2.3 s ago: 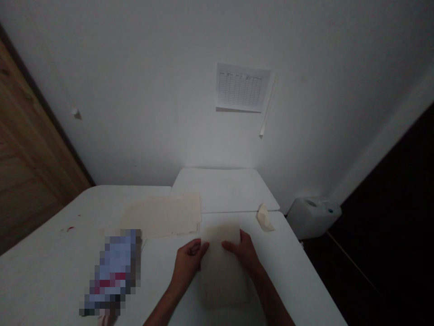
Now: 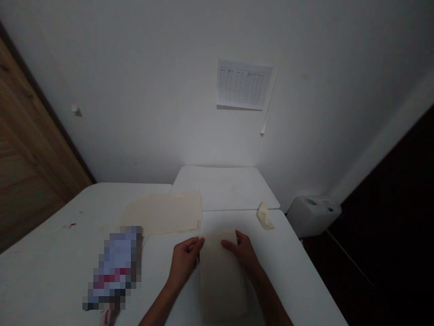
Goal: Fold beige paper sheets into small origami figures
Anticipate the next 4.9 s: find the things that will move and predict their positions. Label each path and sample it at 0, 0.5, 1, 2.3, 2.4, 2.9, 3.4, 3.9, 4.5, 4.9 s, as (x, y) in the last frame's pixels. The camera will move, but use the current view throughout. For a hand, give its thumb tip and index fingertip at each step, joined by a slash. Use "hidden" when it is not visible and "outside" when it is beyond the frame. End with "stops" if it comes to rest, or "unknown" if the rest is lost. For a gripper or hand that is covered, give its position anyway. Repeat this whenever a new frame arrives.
beige paper sheet: (222, 274) (224, 276) (224, 276) (222, 277) (223, 277) (222, 277) (222, 276) (224, 267) (223, 262) (221, 258)
left hand: (206, 240)/(206, 246) (206, 240)/(207, 243) (205, 241)/(206, 242) (205, 240)/(206, 245) (205, 240)/(205, 244) (205, 240)/(206, 241) (205, 240)/(206, 241) (211, 245)/(211, 254) (210, 243)/(209, 252) (207, 243)/(207, 251)
right hand: (222, 243)/(223, 236) (224, 242)/(225, 239) (225, 243)/(225, 239) (233, 235)/(233, 239) (234, 235)/(233, 238) (235, 234)/(233, 238) (235, 233)/(233, 238) (241, 228)/(238, 232) (239, 230)/(236, 232) (238, 232)/(234, 235)

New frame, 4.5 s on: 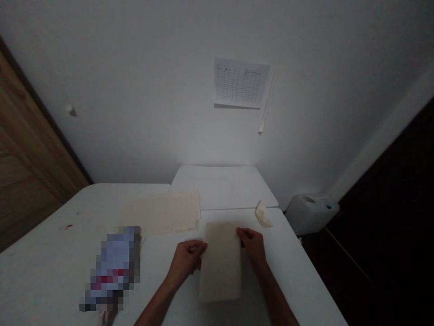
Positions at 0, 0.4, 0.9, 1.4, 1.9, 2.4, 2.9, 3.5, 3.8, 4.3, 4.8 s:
beige paper sheet: (221, 261) (220, 257) (223, 252) (223, 252) (222, 247) (222, 244) (222, 240) (222, 238) (222, 234) (222, 233) (219, 232)
right hand: (238, 229)/(235, 231) (236, 231)/(233, 234) (239, 228)/(236, 230) (240, 227)/(237, 230) (237, 232)/(233, 236) (237, 231)/(235, 235) (238, 233)/(235, 238) (237, 235)/(234, 240) (238, 232)/(234, 238) (238, 235)/(234, 242) (236, 238)/(234, 247)

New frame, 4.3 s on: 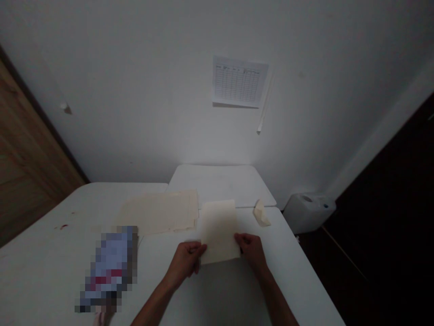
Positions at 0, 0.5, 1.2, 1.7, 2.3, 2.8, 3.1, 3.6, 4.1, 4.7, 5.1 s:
beige paper sheet: (220, 232) (217, 231) (216, 232) (217, 244) stops
left hand: (208, 244)/(205, 257) (206, 242)/(203, 255) (205, 241)/(202, 252) (208, 249)/(196, 262) (205, 248)/(196, 260) (208, 282)/(217, 268) (220, 305)/(230, 276) (215, 269)/(208, 255) (217, 273)/(200, 251) stops
right hand: (236, 234)/(232, 241) (234, 237)/(232, 246) (232, 242)/(232, 252) (234, 245)/(228, 244) (235, 277)/(232, 247) (229, 278)/(230, 250) (236, 264)/(229, 250) (233, 263)/(227, 254) (234, 266)/(226, 256) (232, 274)/(225, 257) (235, 266)/(228, 248)

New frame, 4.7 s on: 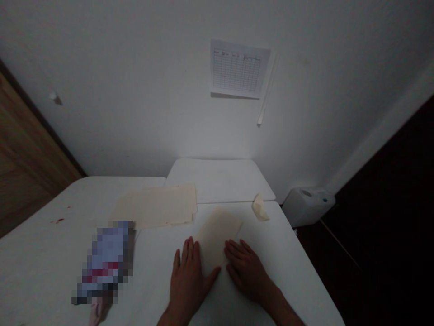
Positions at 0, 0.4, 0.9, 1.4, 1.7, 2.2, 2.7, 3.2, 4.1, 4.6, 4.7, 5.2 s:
left hand: (215, 266)/(197, 244) (215, 267)/(198, 244) (212, 263)/(204, 242) (211, 263)/(203, 240) (212, 265)/(203, 240) (212, 266)/(203, 240) (207, 264)/(202, 239) (217, 258)/(219, 243) (221, 258)/(218, 239) (213, 244)/(215, 228) (215, 244)/(215, 227) (209, 247)/(205, 228)
right hand: (230, 267)/(222, 251) (233, 260)/(226, 242) (230, 270)/(222, 256) (225, 277)/(216, 262) (225, 278)/(215, 263) (235, 261)/(231, 241) (242, 250)/(239, 236) (241, 273)/(236, 271) (241, 242)/(240, 228) (222, 242)/(217, 228) (220, 243)/(217, 227) (233, 236)/(234, 219)

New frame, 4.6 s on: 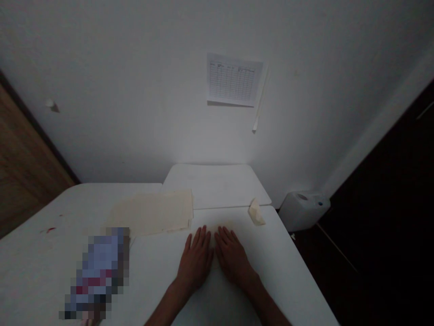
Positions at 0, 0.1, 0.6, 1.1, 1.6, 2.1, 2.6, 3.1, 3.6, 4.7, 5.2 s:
beige paper sheet: (214, 244) (214, 245) (215, 247) (217, 246) (218, 246) (218, 245) (220, 244) (215, 241) (216, 244) (220, 254) (215, 264)
left hand: (210, 250)/(211, 234) (211, 251)/(211, 233) (206, 254)/(202, 234) (205, 266)/(208, 245) (207, 272)/(209, 259) (207, 271)/(209, 258) (205, 252)/(206, 241) (203, 236)/(204, 240) (202, 236)/(200, 240) (201, 244)/(205, 245) (200, 234)/(204, 230)
right hand: (218, 248)/(214, 234) (216, 249)/(214, 233) (229, 241)/(230, 224) (235, 245)/(229, 233) (243, 252)/(239, 246) (240, 240)/(244, 229) (235, 243)/(241, 223) (230, 233)/(230, 229) (232, 237)/(232, 236) (234, 238)/(229, 242) (221, 254)/(216, 249)

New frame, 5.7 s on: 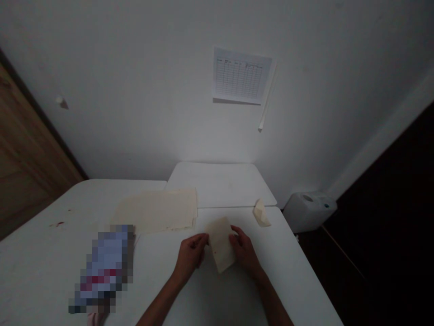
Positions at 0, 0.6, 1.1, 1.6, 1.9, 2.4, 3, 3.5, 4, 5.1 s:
beige paper sheet: (222, 244) (225, 260) (225, 263) (224, 263) (222, 265) (219, 260) (227, 246) (225, 261) stops
left hand: (209, 236)/(210, 245) (216, 243)/(214, 253) (216, 243)/(218, 248) (215, 244)/(218, 244) (215, 242)/(217, 248) (210, 238)/(213, 242) (218, 251)/(223, 249) (220, 242)/(214, 253) (217, 239)/(216, 243) (215, 240)/(214, 240)
right hand: (230, 235)/(228, 228) (225, 242)/(228, 226) (225, 244)/(228, 229) (224, 245)/(227, 230) (225, 243)/(228, 236) (227, 241)/(229, 231) (233, 236)/(235, 232) (228, 239)/(231, 229) (228, 241)/(231, 233) (228, 244)/(230, 235)

